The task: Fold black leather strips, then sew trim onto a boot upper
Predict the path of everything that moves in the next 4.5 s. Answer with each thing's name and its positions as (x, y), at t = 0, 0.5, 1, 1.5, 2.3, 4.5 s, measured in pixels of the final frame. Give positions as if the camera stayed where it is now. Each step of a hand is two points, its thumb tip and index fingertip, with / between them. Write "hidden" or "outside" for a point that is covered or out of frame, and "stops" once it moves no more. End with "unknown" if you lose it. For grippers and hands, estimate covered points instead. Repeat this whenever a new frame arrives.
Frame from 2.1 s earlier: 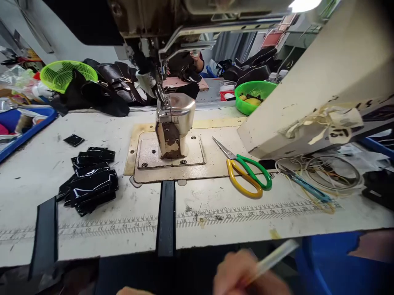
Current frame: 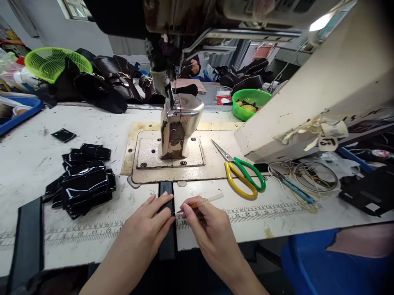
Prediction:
thin marking pen: (199, 204) (199, 205) (198, 207) (202, 205) (210, 220) hidden
left hand: (171, 215)/(169, 224) (169, 215)/(171, 221) (169, 214)/(171, 221) (169, 216)/(168, 225) (167, 226)/(167, 229) (140, 258)/(147, 241)
right hand: (187, 207)/(181, 212) (186, 209)/(180, 214) (185, 209)/(180, 214) (189, 208)/(184, 212) (197, 216)/(187, 222) (184, 254)/(172, 250)

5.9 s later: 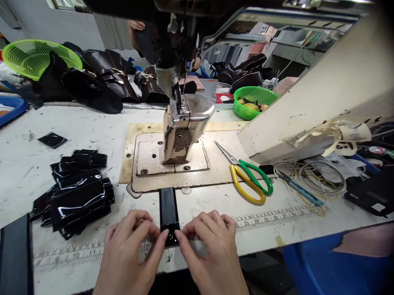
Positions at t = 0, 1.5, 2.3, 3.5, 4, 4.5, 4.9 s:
black leather strip: (169, 220) (161, 262) (179, 259) (176, 256) hidden hidden hidden
black leather strip: (15, 258) (15, 258) (15, 258) (15, 258) (77, 268) (141, 278) (171, 236)
left hand: (161, 232)/(153, 236) (143, 263)/(125, 256) outside/(179, 275) (169, 293)/(182, 261) (33, 222)/(28, 186) (135, 287)/(139, 258) (173, 233)/(175, 205)
right hand: (182, 228)/(187, 240) (206, 281)/(186, 276) (203, 279)/(187, 275) unknown

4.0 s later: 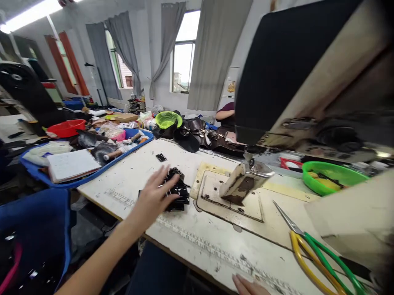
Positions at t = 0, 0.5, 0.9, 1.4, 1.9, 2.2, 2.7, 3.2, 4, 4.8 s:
black leather strip: (163, 233) (196, 266) (220, 254) (220, 252) (222, 241) (221, 241) (222, 241) (221, 241) (214, 270) (226, 270)
left hand: (170, 191)/(174, 176) (186, 275)/(199, 249) (223, 252)/(228, 231) (217, 243)/(225, 237) (223, 245)/(217, 246) (222, 245)/(216, 247) (221, 241)/(216, 245) (217, 226)/(220, 223) (207, 255)/(196, 245) (214, 279)/(231, 274)

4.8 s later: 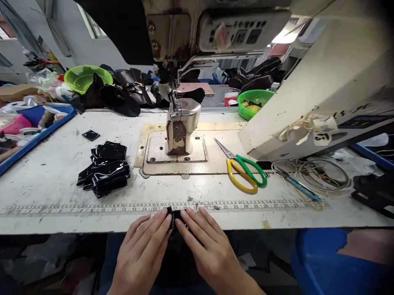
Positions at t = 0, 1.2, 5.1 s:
left hand: (161, 233)/(172, 223) (154, 240)/(175, 223) (126, 212)/(124, 187)
right hand: (198, 236)/(176, 223) (196, 238)/(176, 223) (175, 233)/(159, 223)

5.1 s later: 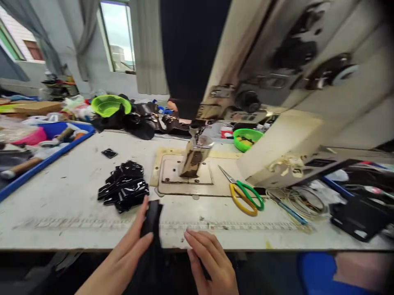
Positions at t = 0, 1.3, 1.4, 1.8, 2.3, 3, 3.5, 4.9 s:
black leather strip: (152, 238) (182, 237) (181, 238) (175, 253) (171, 244) (185, 220) (188, 214) (183, 222)
black leather strip: hidden hidden hidden (164, 255) (151, 250) (157, 242) (134, 219) (134, 219)
right hand: (196, 248)/(184, 235) (191, 221)/(186, 215) (192, 224)/(186, 217) (189, 241)/(190, 242) (188, 253)/(197, 219) (190, 242)/(188, 224) (199, 233)/(190, 219) (197, 237)/(187, 233)

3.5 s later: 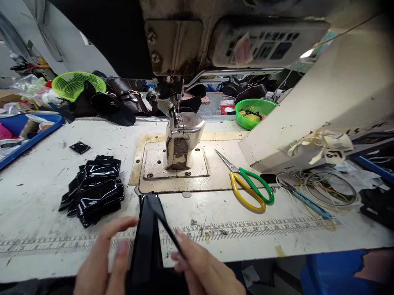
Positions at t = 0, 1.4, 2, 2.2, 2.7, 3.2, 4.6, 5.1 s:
black leather strip: (167, 229) (166, 234) (166, 217) (166, 218) (166, 218) (166, 219) (170, 257) (178, 245)
right hand: (183, 255)/(169, 240) (183, 256)/(170, 251) (179, 232)/(178, 242) (179, 233)/(178, 241) (180, 233)/(178, 241) (180, 233)/(179, 239) outside/(184, 274) (203, 277)/(183, 262)

